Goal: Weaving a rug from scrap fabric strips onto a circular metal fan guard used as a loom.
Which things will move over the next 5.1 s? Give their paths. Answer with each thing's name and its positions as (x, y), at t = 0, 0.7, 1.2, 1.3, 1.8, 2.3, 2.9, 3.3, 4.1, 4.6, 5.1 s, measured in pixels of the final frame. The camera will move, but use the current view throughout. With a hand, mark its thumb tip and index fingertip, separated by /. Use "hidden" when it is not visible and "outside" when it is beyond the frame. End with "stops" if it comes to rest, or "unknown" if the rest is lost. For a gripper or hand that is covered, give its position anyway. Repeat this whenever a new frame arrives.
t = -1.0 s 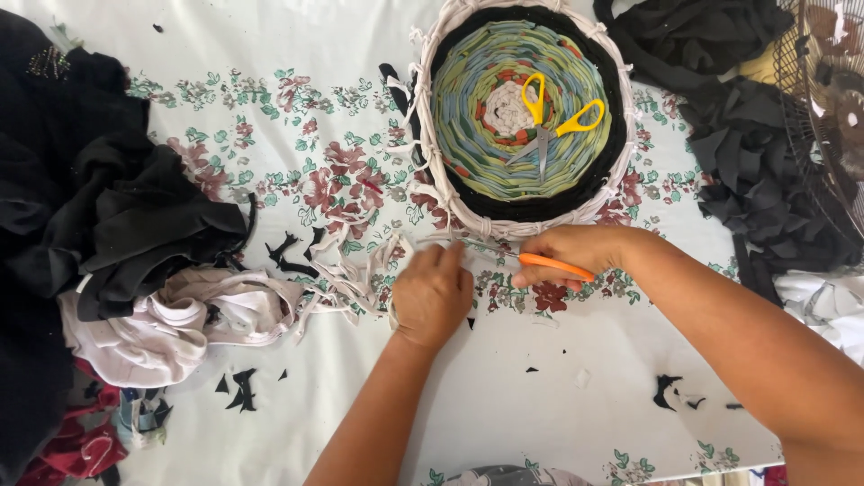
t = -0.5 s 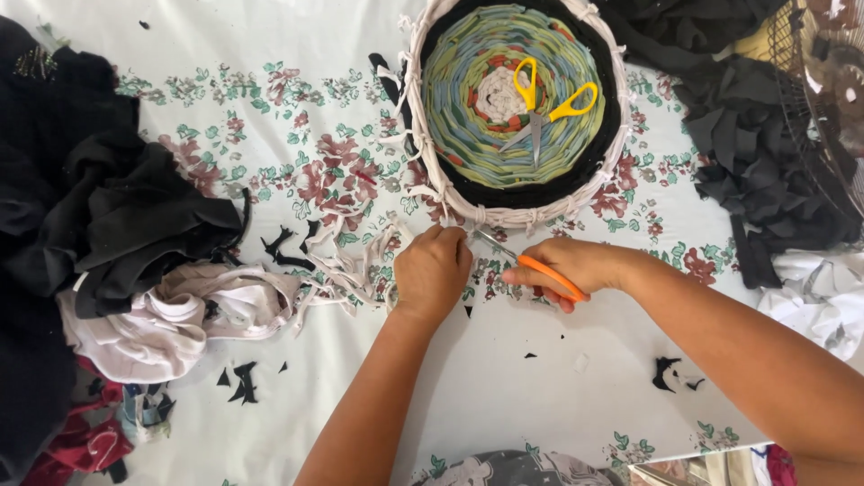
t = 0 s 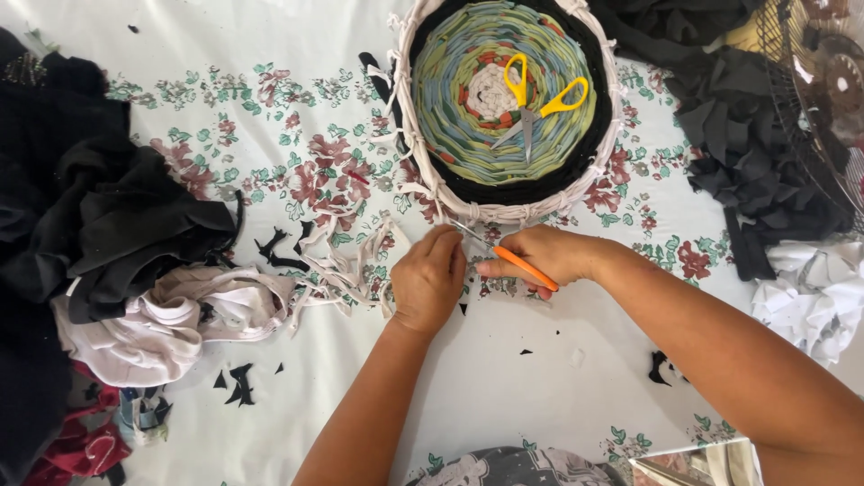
orange-handled scissors: (504, 254) (500, 254) (500, 251) (500, 252) (528, 238) (503, 252) (458, 234) (455, 239) (455, 235) (456, 234) (506, 210)
left hand: (458, 247)/(457, 238) (453, 248)/(456, 230) (453, 250)/(458, 231) (453, 250)/(459, 233) (437, 204)/(406, 162) (422, 208)/(417, 201) (418, 224)/(416, 206) (416, 227)/(415, 205) (413, 228)/(417, 204) (411, 231)/(417, 208) (458, 213)/(419, 191)
right hand: (478, 273)/(520, 281) (477, 271)/(511, 278) (476, 269)/(514, 284) (476, 267)/(520, 280) (506, 245)/(538, 271) (481, 255)/(501, 289) (435, 234)/(465, 264) (427, 259)/(467, 251) (427, 250)/(463, 255) (430, 256)/(467, 249) (485, 231)/(505, 246)

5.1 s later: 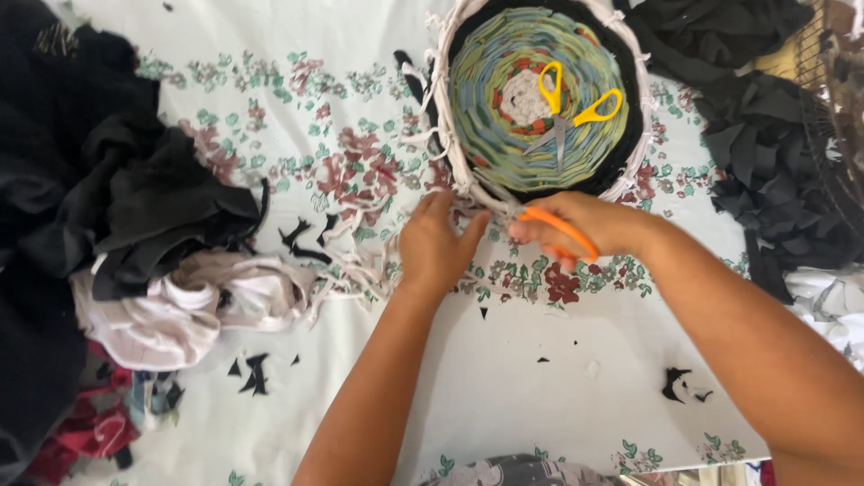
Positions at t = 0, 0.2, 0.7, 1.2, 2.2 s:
orange-handled scissors: (532, 215) (541, 221) (518, 230) (506, 222) (576, 223)
left hand: (482, 215)/(446, 192) (478, 198)/(457, 179) (453, 218)/(451, 213) (453, 222)/(452, 213) (452, 137)/(462, 137)
right hand: (510, 234)/(528, 250) (516, 242)/(546, 255) (494, 258)/(535, 257) (485, 253)/(514, 238) (541, 232)/(569, 167)

